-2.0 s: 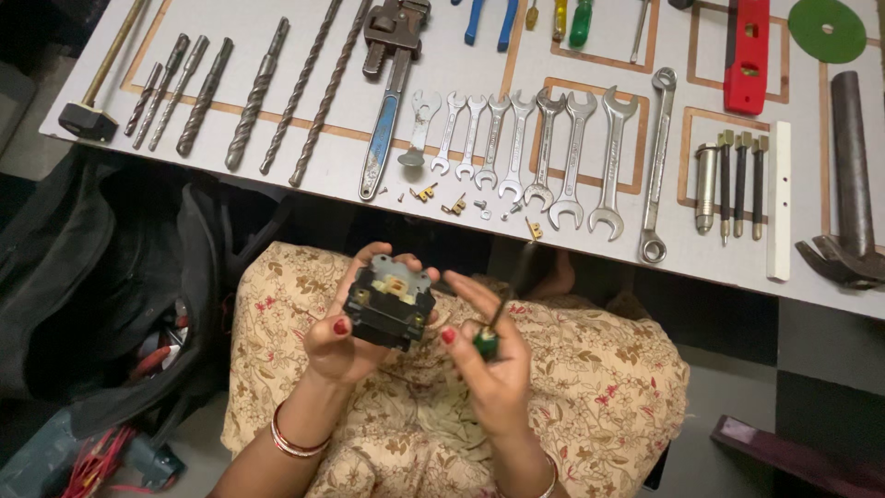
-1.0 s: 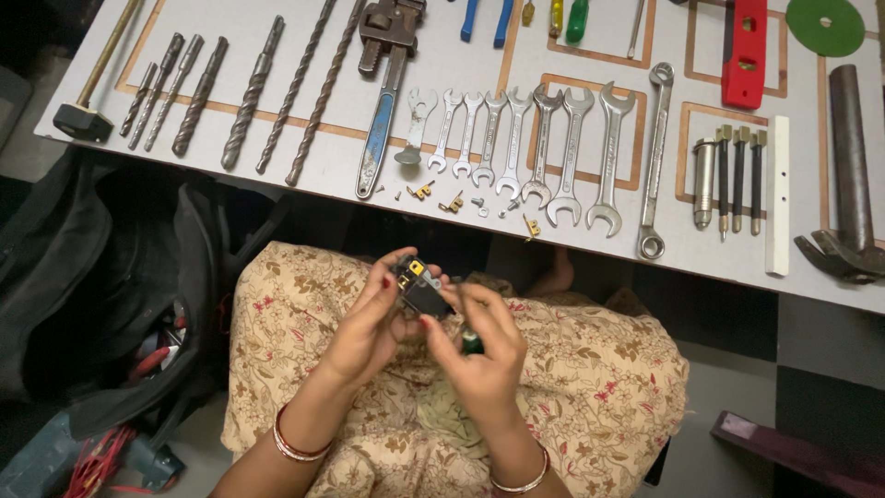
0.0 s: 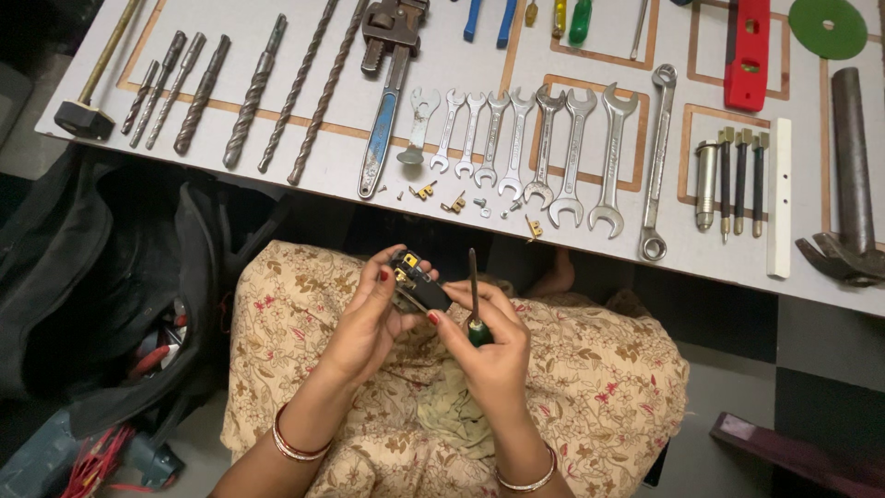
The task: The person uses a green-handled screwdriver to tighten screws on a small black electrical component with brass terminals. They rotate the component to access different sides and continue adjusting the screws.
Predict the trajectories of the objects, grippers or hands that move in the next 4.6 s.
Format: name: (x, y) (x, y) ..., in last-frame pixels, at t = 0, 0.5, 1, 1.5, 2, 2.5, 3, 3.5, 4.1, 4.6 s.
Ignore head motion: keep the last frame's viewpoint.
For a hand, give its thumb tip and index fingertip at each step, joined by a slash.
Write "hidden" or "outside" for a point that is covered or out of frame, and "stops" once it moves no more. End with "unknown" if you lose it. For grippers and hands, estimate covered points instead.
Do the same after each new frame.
black electrical component with brass terminals: (418, 282) (416, 283) (416, 282) (412, 281) (412, 282) (406, 285) (397, 275) (388, 317) (389, 319) (404, 287)
long green-handled screwdriver: (476, 307) (466, 315) (467, 311) (448, 322) (452, 331) (503, 316) (504, 299) (501, 305) (498, 309) (469, 328)
left hand: (382, 267)/(405, 247) (384, 267)/(405, 247) (386, 267)/(405, 247) (390, 274)/(405, 248) (409, 306)/(409, 237) (406, 299)/(411, 247) (383, 275)/(409, 249) (346, 336)/(408, 271) (358, 339)/(407, 278) (417, 310)/(403, 241)
right hand: (436, 319)/(445, 287) (433, 320)/(445, 285) (435, 319)/(447, 284) (431, 319)/(438, 288) (435, 329)/(440, 298) (467, 314)/(481, 272) (470, 313)/(470, 287) (468, 319)/(468, 296) (467, 322)/(465, 299) (437, 331)/(445, 297)

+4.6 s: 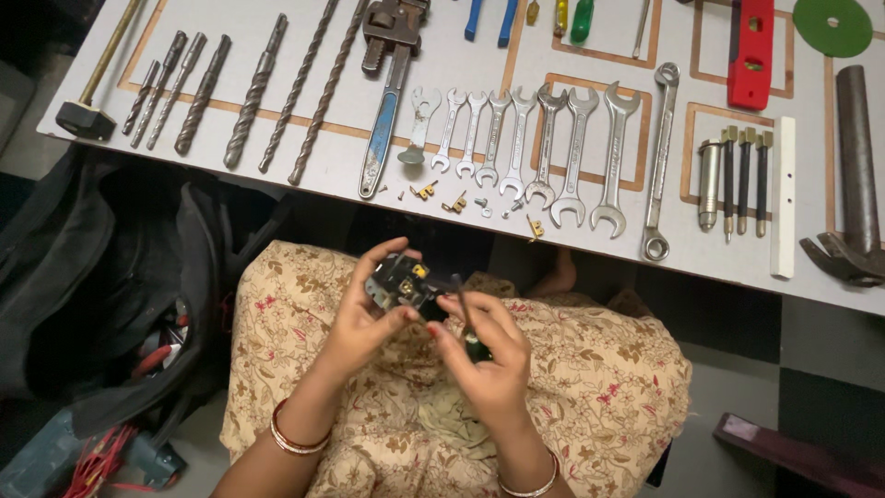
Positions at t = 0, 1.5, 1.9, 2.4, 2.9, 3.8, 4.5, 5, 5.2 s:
black electrical component with brass terminals: (404, 286) (429, 310) (433, 314) (416, 293) (411, 294) (397, 288) (407, 295) stops
long green-handled screwdriver: (469, 328) (491, 340) (497, 351) (503, 317) (489, 307) (512, 321) (490, 318) (473, 323) (473, 322)
left hand: (417, 310)/(403, 241) (423, 334)/(413, 261) (429, 335)/(419, 266) (405, 289)/(410, 248) (412, 294)/(402, 259) (391, 286)/(394, 251) (404, 299)/(399, 256) stops
right hand: (437, 331)/(445, 297) (446, 350)/(460, 313) (453, 357)/(466, 324) (460, 315)/(465, 279) (444, 324)/(450, 300) (473, 317)/(473, 309) (440, 334)/(454, 306) stops

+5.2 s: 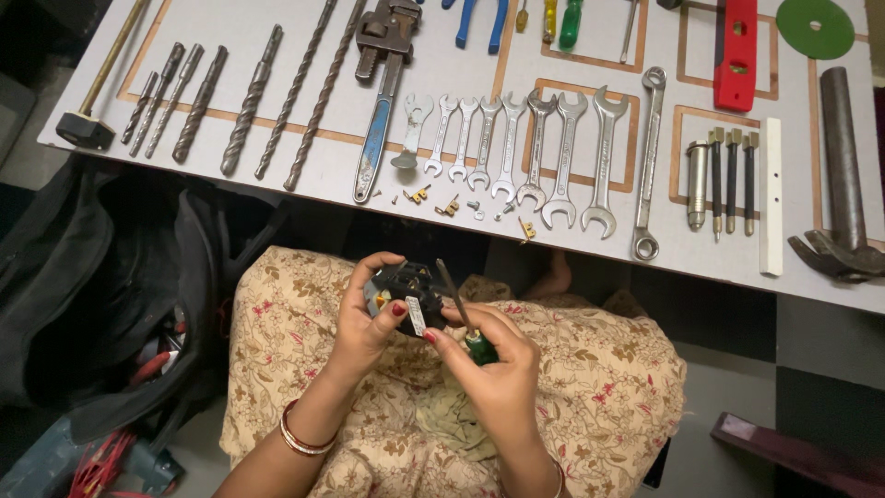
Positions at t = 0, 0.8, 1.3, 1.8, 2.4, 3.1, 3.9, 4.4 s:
long green-handled screwdriver: (467, 324) (463, 329) (461, 326) (463, 322) (481, 298) (466, 302) (467, 308) (461, 323)
left hand: (404, 306)/(398, 259) (407, 309)/(401, 262) (404, 308)/(399, 261) (412, 311)/(411, 264) (388, 277)/(423, 253) (409, 295)/(427, 265) (414, 307)/(426, 263) (410, 335)/(405, 261)
right hand: (434, 337)/(447, 311) (436, 339)/(447, 315) (437, 342)/(448, 313) (432, 339)/(443, 307) (449, 322)/(448, 293) (436, 317)/(434, 303) (433, 328)/(439, 308) (427, 334)/(440, 310)

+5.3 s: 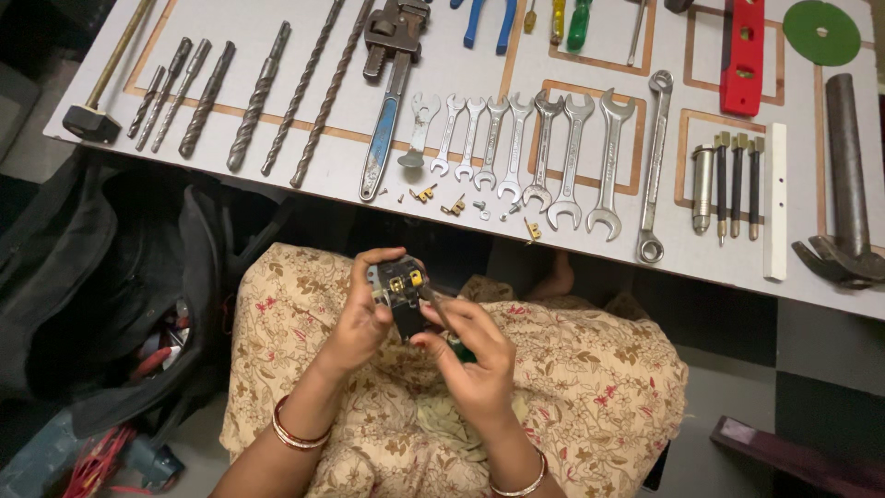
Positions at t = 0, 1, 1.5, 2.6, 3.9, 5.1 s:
black electrical component with brass terminals: (400, 290) (408, 291) (409, 288) (415, 291) (355, 255) (344, 255)
long green-handled screwdriver: (448, 329) (472, 328) (469, 327) (466, 322) (445, 293) (412, 369)
left hand: (379, 317)/(398, 250) (386, 299)/(389, 253) (389, 300)/(391, 255) (428, 339)/(420, 261) (324, 262)/(360, 230) (337, 264)/(339, 231)
right hand: (417, 340)/(426, 307) (434, 332)/(449, 307) (431, 331)/(444, 303) (434, 326)/(434, 305) (432, 319)/(430, 296) (392, 229)/(394, 215)

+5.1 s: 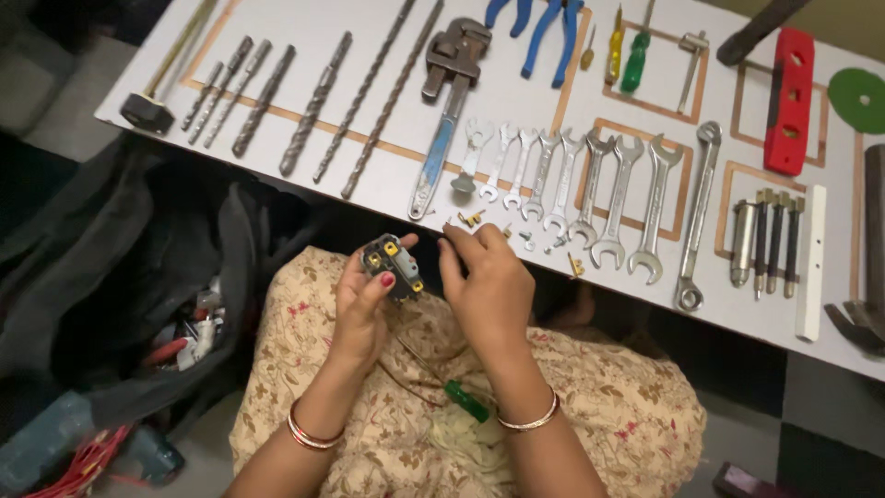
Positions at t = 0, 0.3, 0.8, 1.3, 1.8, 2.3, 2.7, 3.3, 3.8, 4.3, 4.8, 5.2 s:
black electrical component with brass terminals: (394, 266) (390, 271) (391, 273) (408, 285) (420, 284) (423, 286) (424, 288) (429, 292) (409, 279) (405, 277) stops
tiny metal screw: (447, 221) (443, 237) (437, 265) (429, 297) (438, 299) hidden hidden hidden hidden hidden hidden hidden
tiny metal screw: (430, 212) (430, 212) (430, 212) (430, 212) (430, 212) (430, 212) (430, 212) (430, 212) (430, 212) (431, 213) (433, 214) (420, 253)
left hand: (389, 274)/(389, 240) (390, 277)/(387, 246) (395, 282)/(388, 246) (415, 302)/(413, 256) (431, 310)/(423, 257) (435, 311)/(426, 261) (432, 310)/(430, 265) (418, 296)/(427, 270) (392, 269)/(415, 261) (387, 270)/(407, 258) stops
right hand: (448, 246)/(451, 232) (448, 245)/(450, 217) (439, 252)/(442, 241) (440, 310)/(437, 286) (451, 313)/(447, 294) (448, 314)/(447, 291) (448, 307)/(447, 291) (463, 298)/(457, 277) (442, 230)/(446, 215) (434, 218)/(438, 209) (431, 217)/(434, 212) (431, 260)/(433, 249)

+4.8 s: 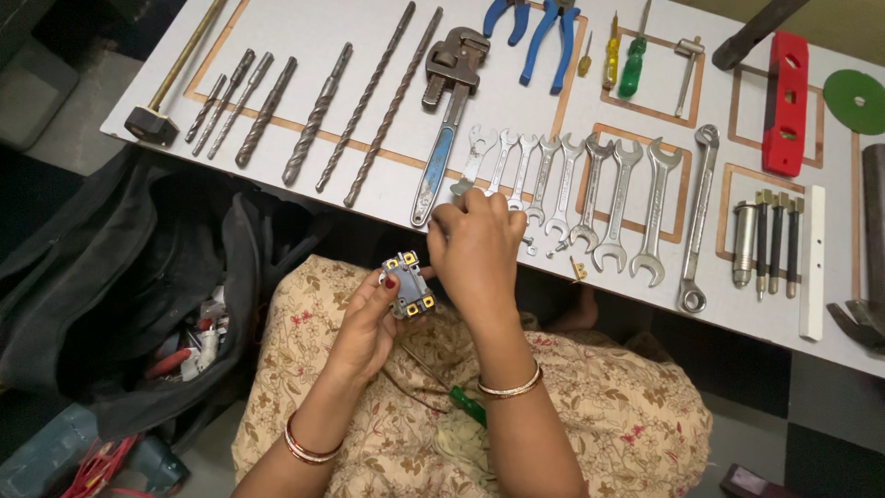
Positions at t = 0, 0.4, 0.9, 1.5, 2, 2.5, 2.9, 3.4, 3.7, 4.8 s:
black electrical component with brass terminals: (407, 285) (405, 281) (400, 279) (399, 278) (400, 279) (398, 277) (414, 288) (415, 289) (415, 287) (428, 298)
small amber-handled screwdriver: (585, 57) (585, 57) (585, 57) (585, 57) (585, 57) (585, 57) (585, 57) (585, 57) (584, 42) (473, 307)
tiny metal screw: (434, 221) (423, 261) (413, 311) (411, 303) (411, 301) hidden hidden hidden hidden hidden
left hand: (391, 277)/(410, 266) (388, 274)/(406, 264) (396, 283)/(398, 262) (404, 287)/(400, 263) (400, 282)/(401, 267) (395, 283)/(404, 266) (398, 285)/(413, 267) (402, 286)/(413, 269) (403, 285)/(412, 267) (413, 301)/(427, 270)
right hand: (432, 224)/(435, 219) (435, 267)/(437, 257) (425, 321)/(421, 306) (424, 316)/(418, 301) (424, 312)/(417, 296) (416, 312)/(420, 277) (584, 182)/(575, 178) (614, 47)/(613, 41) (583, 68)/(596, 61) (498, 340)/(487, 316)

